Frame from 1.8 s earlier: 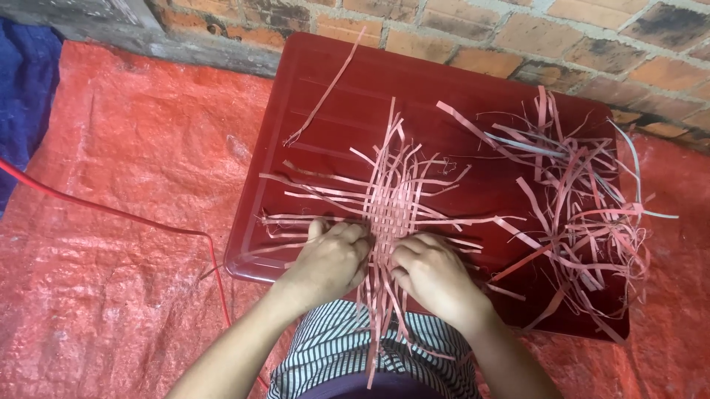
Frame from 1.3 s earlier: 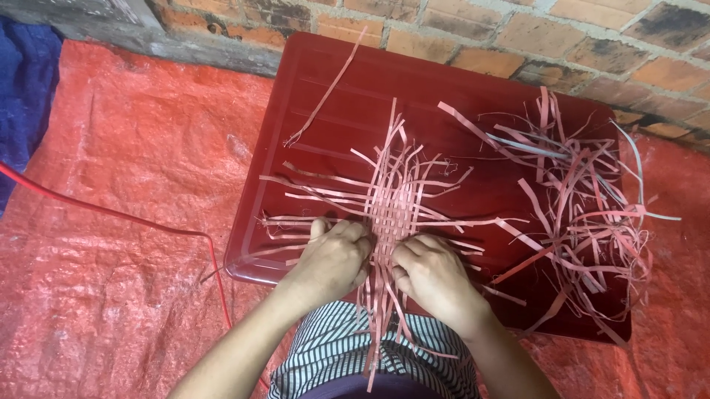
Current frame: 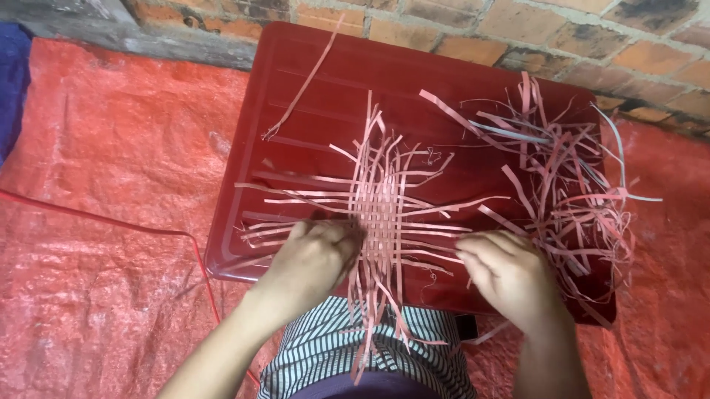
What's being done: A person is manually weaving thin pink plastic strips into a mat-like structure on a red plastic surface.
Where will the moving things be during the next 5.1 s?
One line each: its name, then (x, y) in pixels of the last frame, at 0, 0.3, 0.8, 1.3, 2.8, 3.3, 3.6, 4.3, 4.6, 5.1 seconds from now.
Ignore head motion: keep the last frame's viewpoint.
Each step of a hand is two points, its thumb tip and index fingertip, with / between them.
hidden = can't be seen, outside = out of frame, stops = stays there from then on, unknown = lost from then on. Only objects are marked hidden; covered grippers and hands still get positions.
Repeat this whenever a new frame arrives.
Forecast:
left hand: (344, 253)/(365, 242) (304, 266)/(311, 264) (307, 259)/(316, 255) (357, 299)/(358, 288) (348, 270)/(346, 274) (350, 311)/(364, 304) (370, 307)/(368, 302) (355, 313)/(354, 309) (366, 334)/(344, 319) (345, 306)/(355, 303)
right hand: (467, 252)/(459, 248) (413, 273)/(407, 262) (354, 261)/(354, 257) (355, 265)/(348, 254) (359, 265)/(358, 259) (362, 261)/(366, 259) (360, 264)/(358, 266) (358, 274)/(349, 266) stops

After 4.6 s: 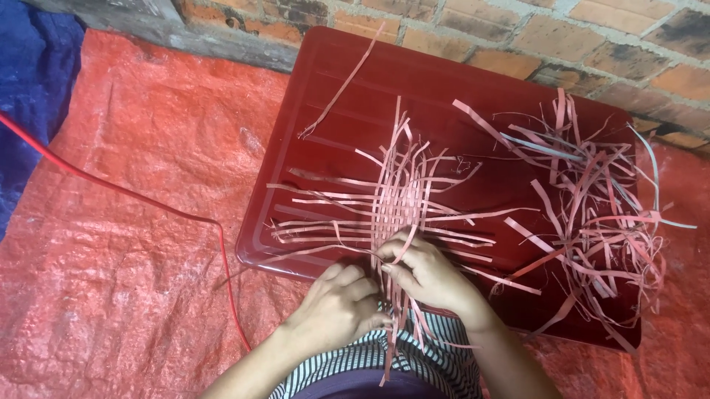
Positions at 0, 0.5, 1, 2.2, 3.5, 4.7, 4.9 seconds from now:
left hand: (394, 325)/(370, 310) (371, 299)/(382, 295) (369, 295)/(379, 292) (351, 236)/(355, 250) (373, 278)/(365, 266) (359, 261)/(375, 253) (359, 268)/(367, 261)
right hand: (385, 267)/(380, 259) (384, 265)/(383, 260) (387, 266)/(381, 258) (384, 273)/(381, 265) (419, 258)/(412, 254) (408, 266)/(405, 268) (411, 266)/(408, 265)

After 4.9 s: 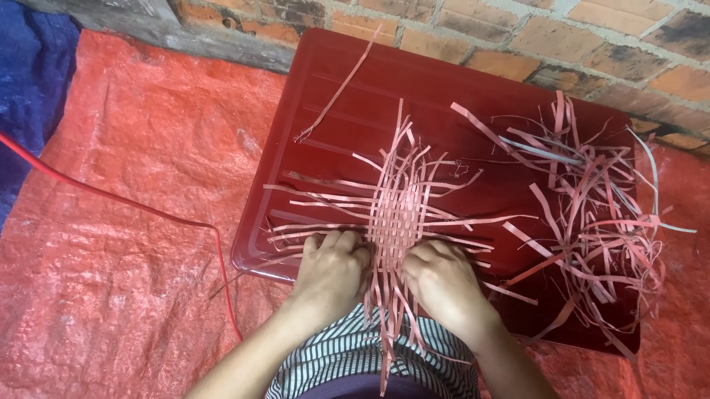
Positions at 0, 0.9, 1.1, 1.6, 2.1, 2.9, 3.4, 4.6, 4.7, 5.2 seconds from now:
left hand: (355, 277)/(363, 269) (355, 263)/(360, 260) (347, 265)/(359, 263) (354, 267)/(362, 259) (357, 261)/(364, 258) (347, 321)/(350, 325) (344, 317)/(349, 321) (352, 317)/(349, 323) (346, 318)/(346, 322) (352, 277)/(365, 255)
right hand: (408, 273)/(405, 272) (404, 271)/(403, 264) (403, 270)/(403, 263) (400, 267)/(401, 262) (401, 263)/(402, 264) (452, 316)/(447, 304) (439, 316)/(434, 306) (440, 304)/(435, 297) (445, 298)/(440, 291) (426, 274)/(423, 267)

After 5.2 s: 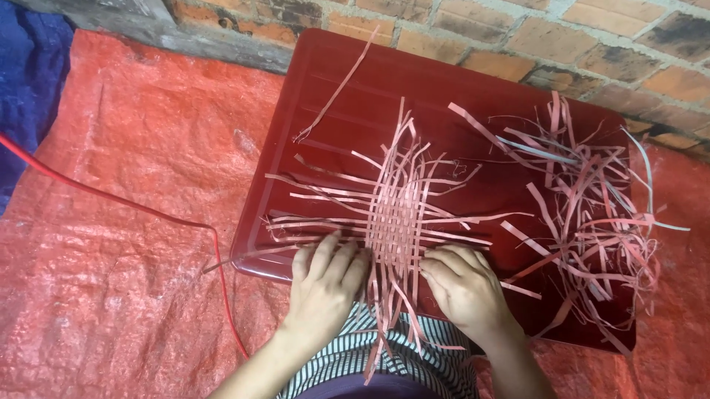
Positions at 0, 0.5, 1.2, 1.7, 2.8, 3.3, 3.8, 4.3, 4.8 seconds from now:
left hand: (350, 274)/(364, 252) (349, 267)/(368, 256) (353, 255)/(365, 251) (361, 264)/(372, 260) (370, 314)/(360, 302) (362, 313)/(367, 301) (330, 281)/(335, 272) (338, 262)/(334, 269) (358, 270)/(369, 283)
right hand: (424, 271)/(420, 264) (414, 272)/(408, 259) (410, 261)/(404, 255) (415, 269)/(409, 256) (366, 269)/(358, 254) (363, 270)/(367, 266) (370, 266)/(371, 259) (366, 271)/(367, 268) (362, 267)/(364, 255)

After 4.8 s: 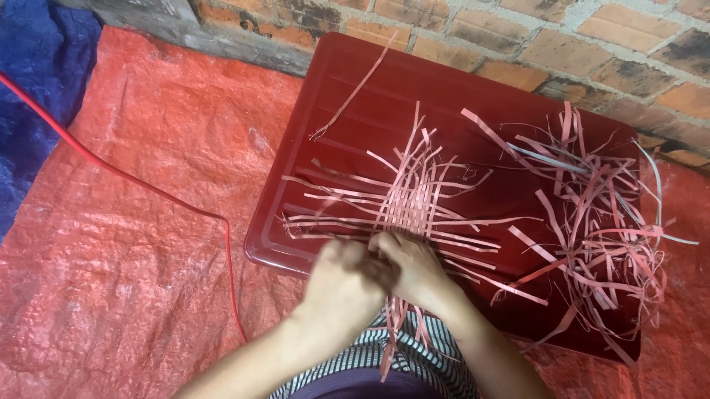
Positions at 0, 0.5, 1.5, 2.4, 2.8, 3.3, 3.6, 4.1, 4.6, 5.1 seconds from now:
left hand: (368, 260)/(378, 274) (354, 266)/(367, 247) (371, 278)/(383, 252) (384, 232)/(379, 234) (358, 258)/(361, 252) (358, 253)/(387, 236) (374, 243)/(384, 239) (361, 247)/(382, 237) (405, 199)/(406, 179) (402, 210)/(412, 182)
right hand: (370, 261)/(372, 250) (394, 264)/(395, 247) (387, 275)/(398, 251) (383, 270)/(403, 250) (422, 259)/(421, 247) (422, 263)/(417, 248) (422, 260)/(418, 246) (421, 258)/(418, 246) (417, 215)/(423, 201) (415, 216)/(424, 197)

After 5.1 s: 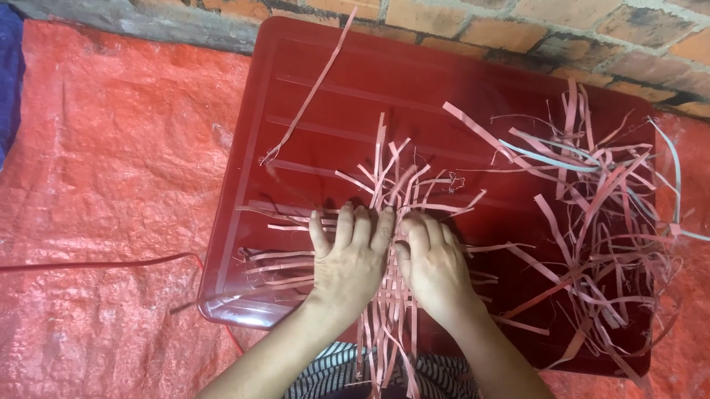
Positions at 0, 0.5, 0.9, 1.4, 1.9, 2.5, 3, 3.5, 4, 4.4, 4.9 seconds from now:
left hand: (378, 245)/(387, 211) (381, 244)/(388, 218) (383, 240)/(389, 221) (331, 345)/(332, 338) (344, 341)/(346, 331) (384, 229)/(391, 218) (375, 227)/(387, 213) (374, 231)/(387, 215) (381, 233)/(388, 210) (390, 234)/(386, 214) (380, 225)/(384, 216)
right hand: (394, 244)/(403, 224) (398, 247)/(397, 223) (399, 246)/(404, 238) (480, 299)/(478, 292) (462, 365)/(458, 355) (410, 240)/(412, 223) (396, 238)/(400, 214) (394, 245)/(399, 219) (393, 248)/(403, 218) (395, 249)/(406, 227) (393, 249)/(408, 234)

